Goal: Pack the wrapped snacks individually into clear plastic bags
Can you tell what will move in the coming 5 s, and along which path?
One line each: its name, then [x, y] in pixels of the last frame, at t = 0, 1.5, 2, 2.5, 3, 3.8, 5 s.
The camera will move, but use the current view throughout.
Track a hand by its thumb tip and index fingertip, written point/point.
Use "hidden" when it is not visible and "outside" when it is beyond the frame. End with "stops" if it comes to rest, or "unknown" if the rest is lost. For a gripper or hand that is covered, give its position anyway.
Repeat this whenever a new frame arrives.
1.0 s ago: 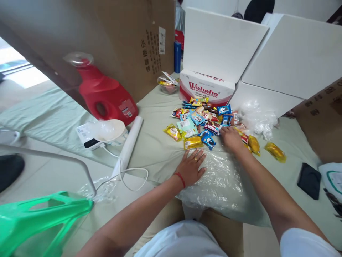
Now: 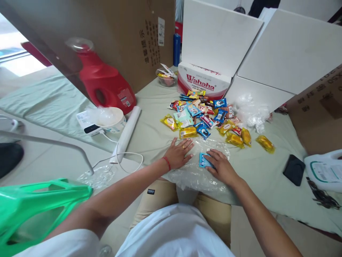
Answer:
blue cracker packet: [184, 98] [183, 98] [183, 99] [182, 94] [206, 146] [205, 154] [201, 156]
right hand: [207, 167]/[204, 157] [182, 100]/[187, 97] [180, 101]/[186, 98] [185, 96]/[186, 94] [209, 149]/[207, 146] [208, 154]/[205, 150] [202, 166]/[199, 151]

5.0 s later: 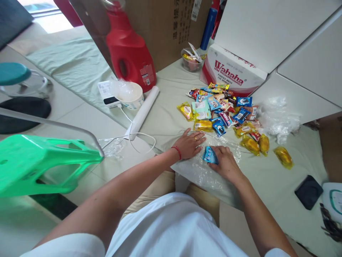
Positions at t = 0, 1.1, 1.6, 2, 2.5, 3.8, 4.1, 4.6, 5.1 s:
clear plastic wrap sheet: [209, 166] [209, 166] [215, 155] [215, 152] [214, 154] [214, 163] [221, 157] [288, 156] [295, 134]
light blue snack packet: [212, 156] [212, 155] [212, 155] [212, 155] [212, 155] [213, 161] [221, 157] [287, 158] [294, 135]
blue cracker packet: [212, 153] hidden hidden hidden hidden hidden [221, 154] [289, 153] [295, 133]
left hand: [202, 148]/[207, 140] [188, 176]/[195, 165] [197, 153]/[199, 143] [192, 141]/[190, 144] [197, 141]/[193, 139] [212, 156]/[204, 149] [224, 177]/[225, 172] [201, 156]/[207, 151] [180, 145]/[182, 145]
right hand: [210, 163]/[210, 147] [230, 176]/[224, 175] [229, 155]/[228, 159] [231, 144]/[230, 145] [219, 139]/[216, 140] [225, 164]/[224, 165] [239, 164]/[223, 158] [288, 160]/[293, 157] [292, 129]/[297, 131]

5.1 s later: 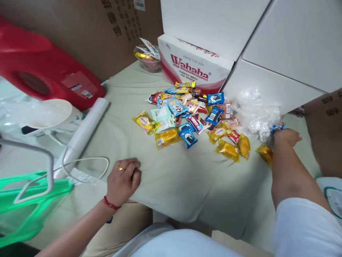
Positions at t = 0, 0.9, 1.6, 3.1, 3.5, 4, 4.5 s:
clear plastic wrap sheet: hidden [242, 118] [180, 189] [174, 192] [164, 190] [169, 194] [171, 184]
left hand: [137, 169]/[140, 169] [135, 170]/[140, 169] [175, 199]/[175, 188] [162, 210]/[162, 201] [164, 207]/[161, 210] [152, 204]/[154, 200] [163, 192]/[160, 185]
right hand: [274, 122]/[280, 123] [245, 108]/[248, 114] [188, 193]/[189, 191] [198, 185]/[202, 180] [166, 198]/[171, 199] [179, 198]/[185, 194] [185, 193]/[190, 192]

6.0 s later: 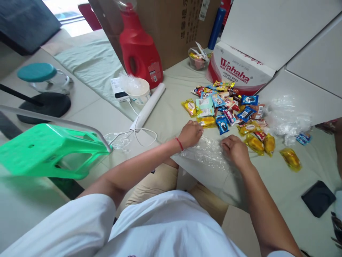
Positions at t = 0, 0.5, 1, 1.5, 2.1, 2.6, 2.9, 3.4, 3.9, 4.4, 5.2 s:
clear plastic wrap sheet: [206, 151] [205, 157] [215, 161] [218, 157] [225, 164] [218, 163] [218, 162] [217, 161] [218, 166] stops
dark blue cookie packets: [222, 124] [222, 124] [222, 124] [222, 124] [222, 124] [221, 120] [219, 117] [220, 119] [223, 149] [217, 156] [216, 155]
left hand: [201, 131]/[202, 135] [215, 150]/[210, 147] [203, 135]/[200, 140] [196, 132]/[199, 130] [208, 145]/[212, 136] stops
right hand: [223, 143]/[220, 144] [228, 154]/[220, 153] [249, 172]/[245, 171] [237, 164]/[230, 158] [236, 165]/[230, 162] [224, 129]/[228, 123] [221, 123]/[216, 112] [223, 126]/[217, 117] [223, 154]/[224, 145] [224, 165]/[216, 156] [219, 163]/[217, 156]

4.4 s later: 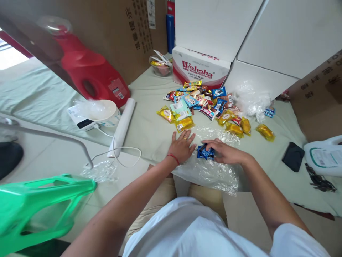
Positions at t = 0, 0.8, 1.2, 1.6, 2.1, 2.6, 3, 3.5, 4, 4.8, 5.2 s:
clear plastic wrap sheet: [212, 163] [211, 162] [211, 161] [209, 160] [209, 156] [212, 147] [209, 144] [215, 148] [214, 149] [215, 152] [216, 152]
left hand: [195, 144]/[196, 134] [195, 144]/[196, 135] [195, 144]/[196, 134] [192, 141]/[193, 132] [182, 177]/[189, 177] [194, 140]/[188, 145] [188, 130]/[188, 130] [204, 147]/[207, 142] [206, 136]/[206, 140] [208, 144]/[209, 147] [215, 145]/[209, 144]
right hand: [213, 158]/[204, 152] [209, 158]/[206, 152] [213, 156]/[205, 145] [214, 157]/[211, 143] [225, 189]/[217, 182] [234, 151]/[231, 152] [223, 132]/[221, 127] [213, 132]/[213, 133] [213, 133]/[215, 136] stops

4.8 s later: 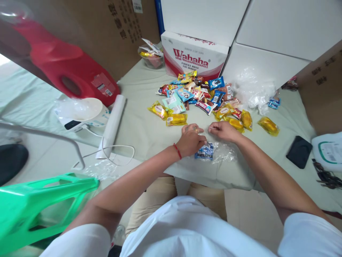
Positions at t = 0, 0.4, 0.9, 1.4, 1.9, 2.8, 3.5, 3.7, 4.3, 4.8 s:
clear plastic wrap sheet: [212, 150] [213, 150] [216, 153] [213, 151] [204, 150] [196, 151] [198, 151] [199, 151] [208, 152] [207, 147]
left hand: [204, 141]/[205, 144] [211, 143]/[206, 142] [208, 150]/[206, 153] [206, 146]/[204, 147] [199, 147]/[198, 133] [174, 149]/[174, 152] [180, 146]/[179, 142] [180, 145]/[182, 146] [199, 150]/[202, 146] [203, 150]/[198, 145]
right hand: [209, 131]/[210, 134] [208, 132]/[211, 135] [208, 133]/[211, 136] [211, 131]/[210, 133] [208, 159]/[196, 157] [207, 156]/[195, 154] [204, 160]/[192, 157] [199, 164]/[193, 158] [199, 165]/[196, 164] [217, 158]/[210, 154]

